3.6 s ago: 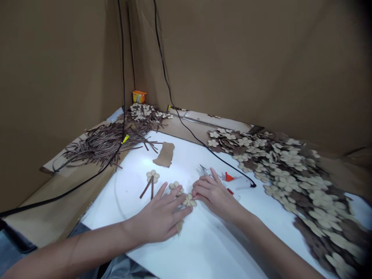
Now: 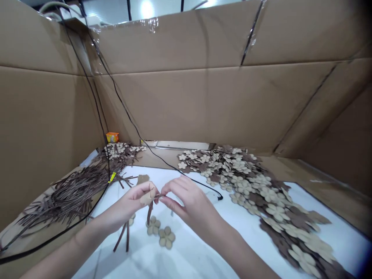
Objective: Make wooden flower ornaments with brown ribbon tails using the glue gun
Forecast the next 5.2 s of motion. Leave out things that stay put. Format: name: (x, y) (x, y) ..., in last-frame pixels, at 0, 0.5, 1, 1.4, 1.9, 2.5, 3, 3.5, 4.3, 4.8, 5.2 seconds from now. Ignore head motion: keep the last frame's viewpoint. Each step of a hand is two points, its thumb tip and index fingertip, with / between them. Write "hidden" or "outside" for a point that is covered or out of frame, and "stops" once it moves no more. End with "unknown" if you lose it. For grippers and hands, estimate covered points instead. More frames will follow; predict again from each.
brown ribbon strip: (153, 203) (160, 195) (158, 194) (151, 200) (156, 190) (158, 203) (159, 203) (160, 205) (163, 201) (161, 198) (161, 198)
left hand: (158, 191)/(154, 201) (163, 200)/(158, 202) (163, 199)/(159, 197) (157, 193)/(155, 191) (154, 191)/(154, 190) (158, 201)/(159, 199) (161, 199)/(163, 198) (163, 203)/(160, 200) (160, 198)/(167, 207) (156, 205)/(169, 203) (161, 202)/(170, 205)
right hand: (161, 196)/(163, 197) (165, 191)/(166, 195) (162, 184)/(156, 194) (157, 206)/(152, 208) (172, 175)/(170, 184) (155, 194)/(160, 197) (157, 191)/(160, 198) (158, 192)/(159, 197) (160, 191)/(162, 198) stops

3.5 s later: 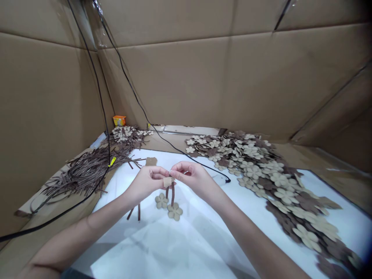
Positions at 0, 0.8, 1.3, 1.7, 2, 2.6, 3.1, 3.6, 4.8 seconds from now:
brown ribbon strip: (172, 183) (174, 179) (173, 177) (173, 177) (169, 176) (170, 178) (167, 181) (152, 186) (146, 204)
left hand: (175, 182)/(171, 179) (172, 177)/(178, 185) (168, 182)/(181, 181) (173, 180)/(181, 183) (170, 174)/(173, 178) (173, 172)/(170, 176) (168, 177)/(168, 182) (150, 187)/(151, 192) (146, 205)/(145, 214)
right hand: (170, 171)/(171, 176) (172, 170)/(174, 177) (171, 168)/(173, 174) (172, 168)/(174, 175) (169, 169)/(170, 175) (171, 167)/(169, 171) (171, 172)/(168, 178) (161, 179)/(158, 188) (166, 195)/(157, 196)

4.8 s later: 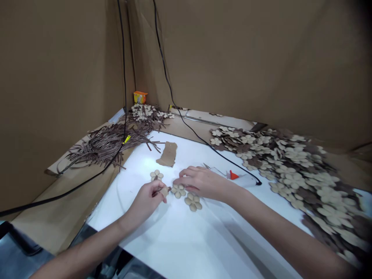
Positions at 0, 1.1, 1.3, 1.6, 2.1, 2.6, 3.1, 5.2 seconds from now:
brown ribbon strip: (167, 189) (178, 194) (178, 192) (178, 193) (177, 193) (178, 192) (178, 193) (173, 192)
left hand: (167, 191)/(166, 199) (176, 194)/(177, 198) (178, 192)/(177, 198) (180, 192)/(177, 199) (176, 184)/(176, 194) (179, 192)/(177, 198) (175, 194)/(174, 200) (175, 195)/(172, 199)
right hand: (188, 185)/(177, 183) (184, 190)/(184, 196) (184, 190)/(183, 196) (185, 189)/(185, 196) (185, 189)/(184, 197) (186, 189)/(185, 196) (186, 191)/(185, 197) (186, 194)/(185, 198)

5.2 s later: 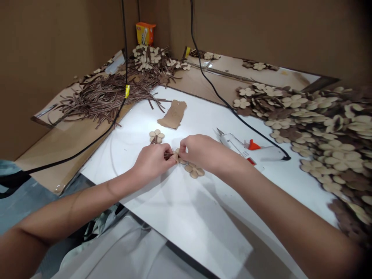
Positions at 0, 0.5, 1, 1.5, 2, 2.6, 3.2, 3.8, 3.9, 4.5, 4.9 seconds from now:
left hand: (173, 157)/(170, 161) (172, 157)/(170, 160) (152, 143)/(157, 137) (151, 158)/(152, 152) (153, 156)/(155, 160) (153, 156)/(153, 160) (152, 156)/(152, 160) stops
right hand: (186, 157)/(185, 161) (187, 157)/(187, 161) (186, 155)/(186, 160) (185, 155)/(186, 160) (183, 152)/(182, 154) (185, 154)/(185, 157) (185, 155)/(184, 158) (187, 157)/(184, 161) (186, 157)/(184, 161) (189, 157)/(186, 161) (185, 154)/(182, 159)

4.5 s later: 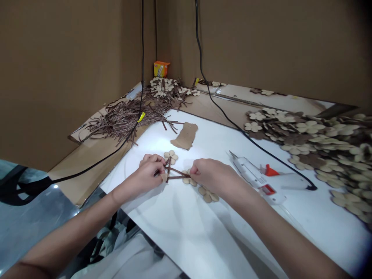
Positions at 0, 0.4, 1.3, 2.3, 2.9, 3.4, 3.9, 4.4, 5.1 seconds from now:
left hand: (162, 175)/(163, 178) (163, 175)/(164, 178) (163, 179)/(163, 182) (169, 191)/(187, 182) (194, 200)/(205, 191) (196, 197)/(210, 183) (197, 199)/(211, 179) (194, 198)/(213, 178) (193, 178)/(209, 175)
right hand: (202, 179)/(199, 183) (198, 177)/(196, 181) (198, 178)/(197, 183) (203, 179)/(202, 187) (204, 179)/(202, 180) (198, 132)/(201, 128) unknown

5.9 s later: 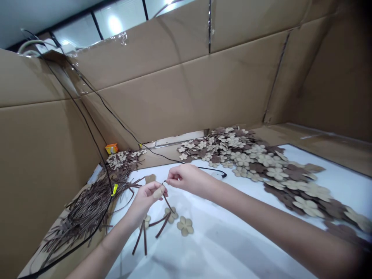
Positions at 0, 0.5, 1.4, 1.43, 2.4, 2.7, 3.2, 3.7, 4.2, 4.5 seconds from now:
brown ribbon strip: (163, 188) (165, 187) (170, 192) (170, 193) (170, 197) (171, 198) (168, 194) (167, 188) (162, 187) (161, 190)
left hand: (165, 187)/(166, 194) (170, 184)/(169, 189) (170, 188)/(173, 193) (170, 188)/(174, 193) (176, 197)/(174, 202) (178, 199)/(176, 202) (179, 204)/(177, 203) (167, 187)/(167, 186) (167, 187)/(166, 193) (166, 188)/(165, 194)
right hand: (169, 181)/(171, 185) (174, 178)/(170, 176) (166, 186)/(170, 187) (167, 186)/(170, 187) (167, 190)/(164, 183) (167, 191)/(163, 182) (166, 188)/(164, 179) (164, 182)/(167, 175) (162, 175)/(161, 178) (160, 183)/(161, 187)

